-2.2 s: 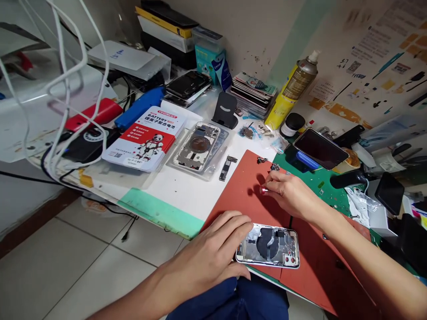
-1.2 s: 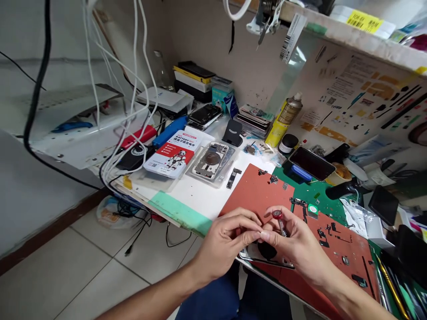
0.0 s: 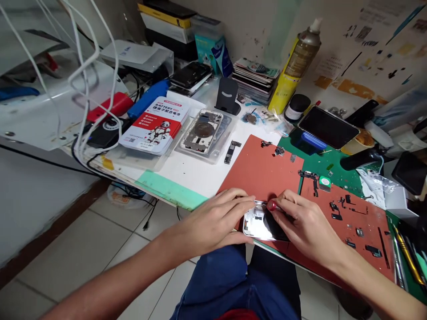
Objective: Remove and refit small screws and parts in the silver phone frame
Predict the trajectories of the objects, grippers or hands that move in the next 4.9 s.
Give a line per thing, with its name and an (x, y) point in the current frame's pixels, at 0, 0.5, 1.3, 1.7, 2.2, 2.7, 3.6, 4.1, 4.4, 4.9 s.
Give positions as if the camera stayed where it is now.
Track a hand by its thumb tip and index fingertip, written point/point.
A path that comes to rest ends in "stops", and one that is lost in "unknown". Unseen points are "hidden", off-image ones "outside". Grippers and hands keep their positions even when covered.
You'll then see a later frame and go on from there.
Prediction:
silver phone frame with black coil: (268, 221) (266, 219) (280, 218) (275, 220) stops
precision screwdriver with red cap: (275, 206) (270, 205) (314, 206) (282, 209) (291, 206) (276, 207) (287, 201) (364, 203) (307, 182) (313, 196)
left hand: (251, 243)/(259, 206) (258, 245)/(258, 208) (258, 241)/(258, 207) (255, 238)/(262, 210) (254, 230)/(268, 210) (254, 230)/(265, 215) (251, 227)/(267, 206) (251, 227)/(265, 210) (252, 230)/(266, 208) (259, 225)/(266, 207)
right hand: (275, 209)/(272, 217) (271, 206)/(268, 214) (306, 206)/(304, 214) (285, 207)/(281, 215) (290, 206)/(285, 212) (281, 206)/(275, 212) (286, 202)/(284, 205) (349, 202)/(357, 200) (302, 181)/(313, 172) (306, 193)/(315, 186)

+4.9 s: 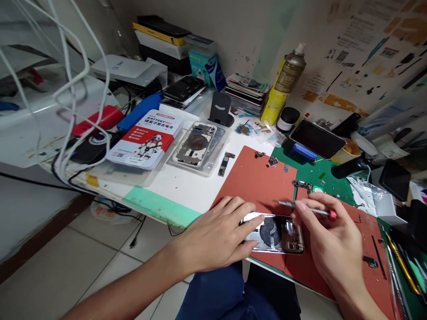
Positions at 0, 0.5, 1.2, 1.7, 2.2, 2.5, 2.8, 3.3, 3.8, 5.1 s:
precision screwdriver with red cap: (308, 208) (291, 242) (295, 245) (298, 250) (304, 268) (295, 263) (292, 259) (290, 257) (289, 257) (280, 253)
left hand: (255, 241)/(262, 221) (253, 236)/(262, 220) (251, 232)/(262, 219) (257, 244)/(262, 220) (258, 262)/(262, 219) (261, 261)/(264, 219) (260, 260)/(265, 219) (260, 257)/(264, 218) (261, 258)/(266, 218) (263, 260)/(266, 216)
right hand: (300, 205)/(308, 198) (290, 236)/(294, 228) (289, 239)/(297, 230) (287, 253)/(299, 236) (292, 253)/(309, 263) (282, 253)/(301, 260) (280, 251)/(298, 259) (280, 249)/(296, 255) (280, 249)/(297, 256) (275, 250)/(283, 251)

